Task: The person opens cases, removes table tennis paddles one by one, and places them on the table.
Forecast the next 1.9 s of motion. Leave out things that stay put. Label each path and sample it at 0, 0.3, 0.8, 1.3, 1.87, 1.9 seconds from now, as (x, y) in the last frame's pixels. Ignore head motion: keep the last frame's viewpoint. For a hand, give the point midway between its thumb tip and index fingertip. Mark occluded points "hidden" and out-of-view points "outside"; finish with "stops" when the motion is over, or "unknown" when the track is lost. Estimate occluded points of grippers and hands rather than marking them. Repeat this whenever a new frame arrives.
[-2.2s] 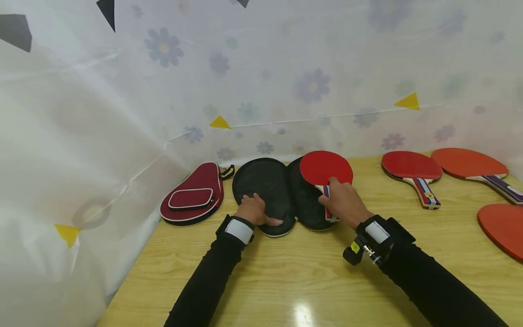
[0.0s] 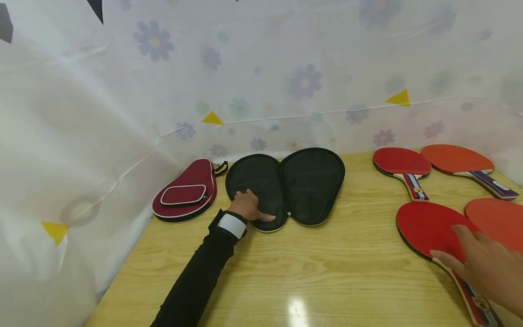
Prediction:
right hand: (448, 247) (372, 204) (312, 189) (305, 200) unknown

